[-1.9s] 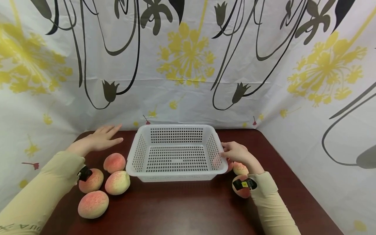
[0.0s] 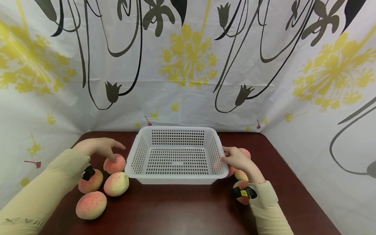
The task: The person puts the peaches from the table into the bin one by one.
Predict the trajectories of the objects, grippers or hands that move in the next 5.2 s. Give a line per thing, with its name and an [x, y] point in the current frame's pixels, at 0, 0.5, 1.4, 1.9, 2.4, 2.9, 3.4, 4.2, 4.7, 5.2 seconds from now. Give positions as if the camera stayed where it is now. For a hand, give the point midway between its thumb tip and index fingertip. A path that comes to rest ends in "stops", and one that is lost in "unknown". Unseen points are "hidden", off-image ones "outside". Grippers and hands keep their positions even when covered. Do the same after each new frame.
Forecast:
pink peach: [115, 164] [114, 164] [114, 165] [115, 164] [115, 163] [107, 156] [105, 147] [106, 142] [106, 136] [113, 134]
left hand: [124, 157] [125, 159] [126, 163] [121, 161] [123, 164] [116, 157] [115, 146] [116, 142] [117, 135] [122, 135]

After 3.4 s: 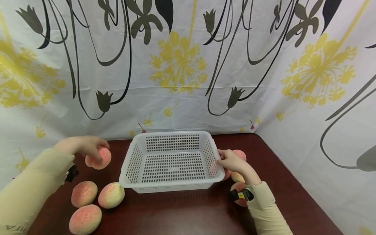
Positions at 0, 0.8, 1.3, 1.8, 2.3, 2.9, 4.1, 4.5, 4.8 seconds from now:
pink peach: [98, 157] [100, 151] [99, 145] [106, 143] [117, 143] [135, 143] [174, 147] [182, 149] [188, 150]
left hand: [108, 156] [109, 151] [110, 144] [115, 143] [127, 143] [145, 142] [180, 147] [189, 150] [194, 150]

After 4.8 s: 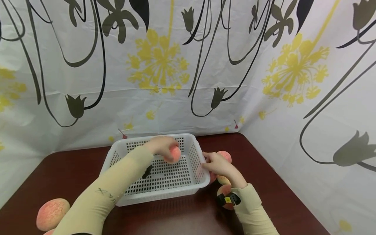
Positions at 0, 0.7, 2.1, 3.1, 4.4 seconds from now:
pink peach: [172, 154] [182, 153] stops
left hand: [178, 153] [188, 153] [190, 153] [190, 155] [104, 146]

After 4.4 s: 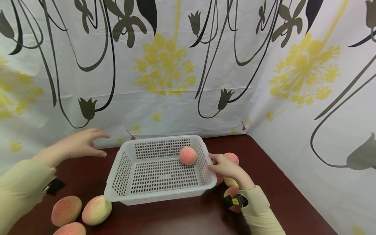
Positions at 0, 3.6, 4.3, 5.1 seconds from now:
pink and yellow peach: [66, 210] [55, 187] [69, 164] [111, 141]
left hand: [114, 147] [68, 182] [82, 163] [122, 141]

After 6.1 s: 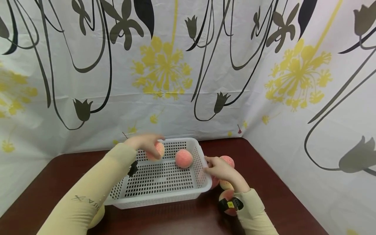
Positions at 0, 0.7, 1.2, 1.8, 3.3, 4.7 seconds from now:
pink and yellow peach: [155, 151] [165, 156] [167, 158] stops
left hand: [166, 148] [174, 155] [175, 157] [176, 157] [173, 158] [73, 219]

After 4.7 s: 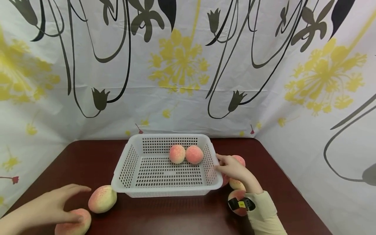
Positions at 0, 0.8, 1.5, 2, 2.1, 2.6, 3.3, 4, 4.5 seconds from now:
pink and yellow peach: [73, 223] [76, 223] [74, 223] [60, 212] [58, 207] [66, 187] [98, 159] [139, 141] [148, 142]
left hand: [90, 203] [90, 217] [89, 220] [71, 209] [70, 204] [77, 188] [108, 159] [146, 143] [154, 144]

